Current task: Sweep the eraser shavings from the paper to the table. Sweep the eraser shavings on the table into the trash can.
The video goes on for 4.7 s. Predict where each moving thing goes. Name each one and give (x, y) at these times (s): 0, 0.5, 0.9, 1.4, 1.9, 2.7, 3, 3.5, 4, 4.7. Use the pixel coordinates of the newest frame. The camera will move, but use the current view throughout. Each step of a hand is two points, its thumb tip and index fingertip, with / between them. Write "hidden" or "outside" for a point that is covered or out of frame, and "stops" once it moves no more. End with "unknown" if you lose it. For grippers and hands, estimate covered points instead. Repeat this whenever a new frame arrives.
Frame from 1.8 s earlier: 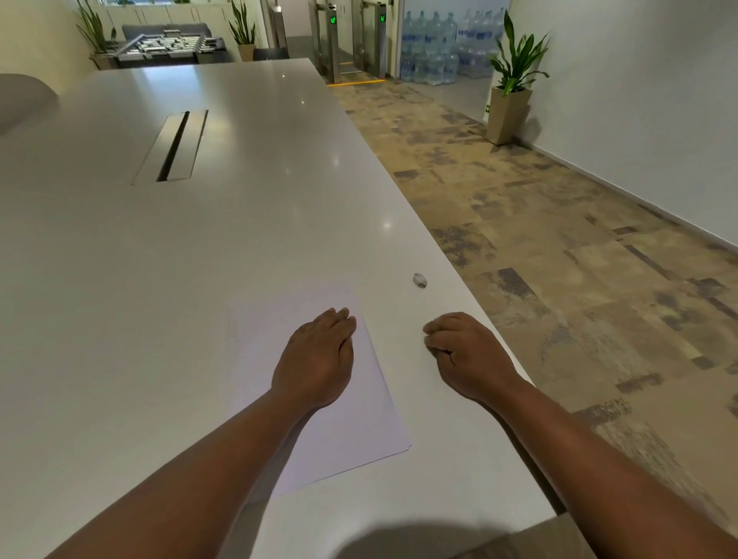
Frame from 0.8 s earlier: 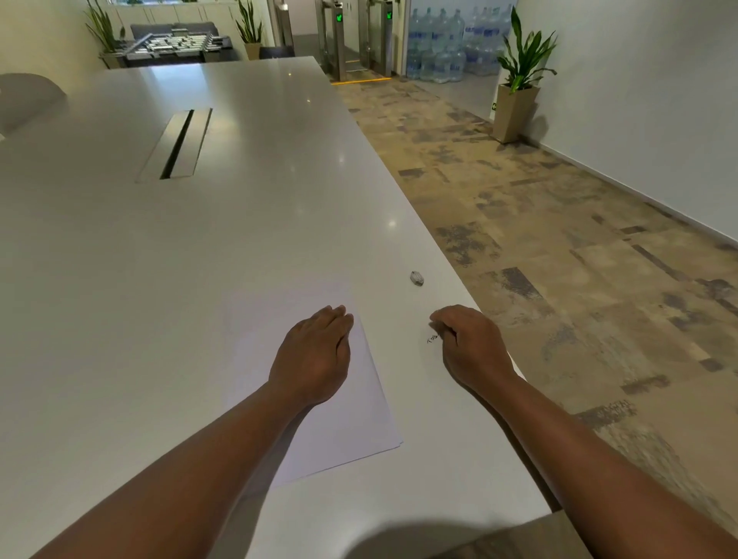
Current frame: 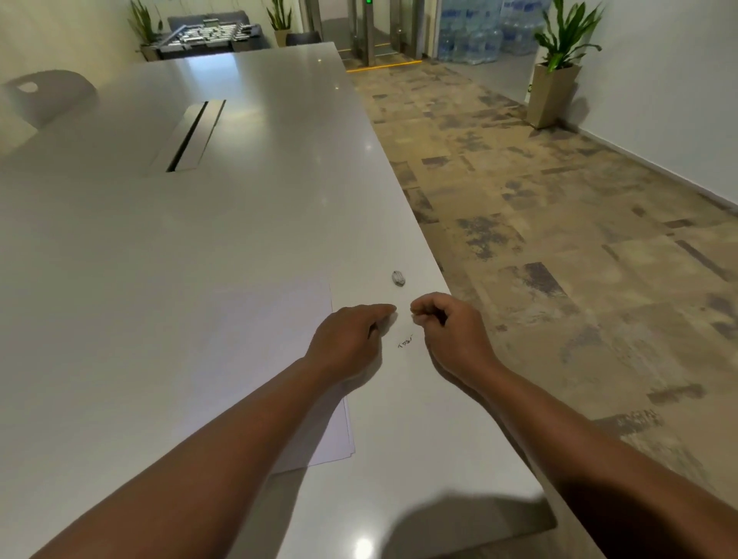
small green plastic trash can: hidden hidden (451, 436) (451, 436) (451, 436) (451, 433) (469, 410) (511, 345) (543, 331) (515, 353)
left hand: (375, 320)/(393, 311) (455, 306)/(473, 296) (508, 289)/(507, 292) (475, 342)/(483, 342) (438, 417)/(441, 422) (425, 438)/(426, 438) (429, 402)/(436, 408) (459, 320)/(466, 337) (496, 306)/(490, 287) (457, 326)/(447, 291)
right hand: (431, 319)/(412, 311) (488, 301)/(472, 295) (531, 286)/(519, 299) (511, 327)/(506, 338) (481, 402)/(477, 411) (472, 418)/(469, 415) (491, 383)/(491, 394) (535, 307)/(529, 324) (566, 287)/(557, 299) (571, 306)/(561, 321)

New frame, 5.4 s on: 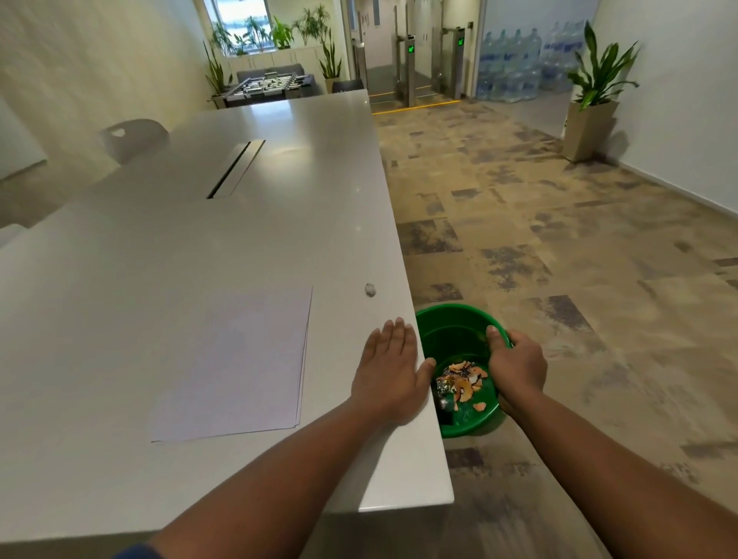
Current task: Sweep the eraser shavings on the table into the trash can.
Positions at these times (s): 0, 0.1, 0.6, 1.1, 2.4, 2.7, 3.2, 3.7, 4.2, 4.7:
left hand: (429, 357)/(408, 322) (441, 357)/(424, 321) (421, 349)/(386, 320) (453, 349)/(446, 314) (452, 366)/(436, 329) (433, 349)/(415, 312) (474, 367)/(454, 331) (411, 339)/(384, 310) (359, 321)/(356, 321) (449, 346)/(447, 328)
right hand: (496, 326)/(491, 336) (495, 325)/(489, 337) (494, 325)/(486, 334) (493, 327)/(489, 332) (491, 332)/(486, 338) (489, 332)/(485, 335) (490, 334)/(485, 335) (499, 329)/(499, 330) (496, 326)/(498, 326) (487, 324)/(487, 321)

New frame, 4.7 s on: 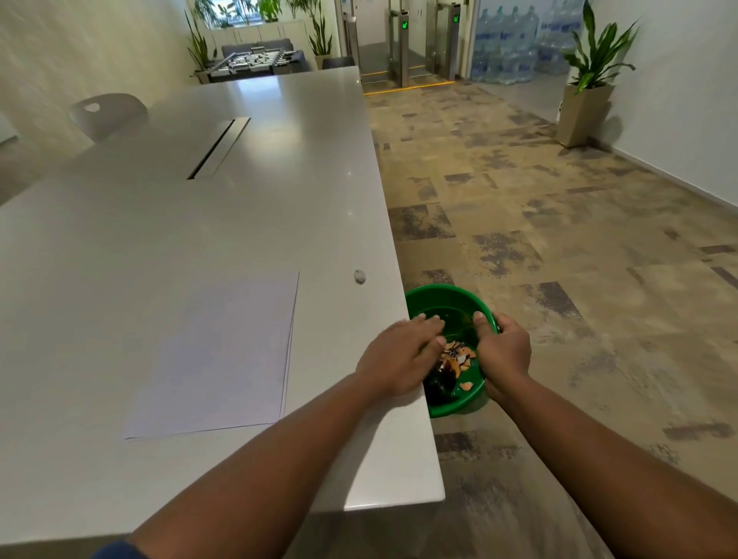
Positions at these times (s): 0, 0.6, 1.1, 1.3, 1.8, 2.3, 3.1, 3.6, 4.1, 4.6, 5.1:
small green plastic trash can: (445, 350) (442, 353) (445, 352) (444, 352) (443, 356) (448, 363) (454, 355) (506, 336) (499, 355) (457, 396) (440, 436)
left hand: (442, 337)/(439, 317) (456, 349)/(442, 318) (446, 336)/(428, 307) (454, 325)/(459, 317) (402, 350)/(386, 312) (419, 299)/(426, 307) (480, 334)/(478, 306) (486, 297)/(475, 292) (427, 343)/(444, 353) (412, 392)/(422, 392) (414, 446)/(413, 437)
right hand: (481, 313)/(481, 310) (478, 314)/(475, 313) (480, 313)/(478, 312) (477, 312)/(476, 311) (480, 317)/(481, 315) (485, 325)/(485, 322) (499, 323)/(495, 322) (548, 302)/(541, 301) (534, 322)/(525, 325) (486, 381)/(478, 385) (469, 432)/(460, 426)

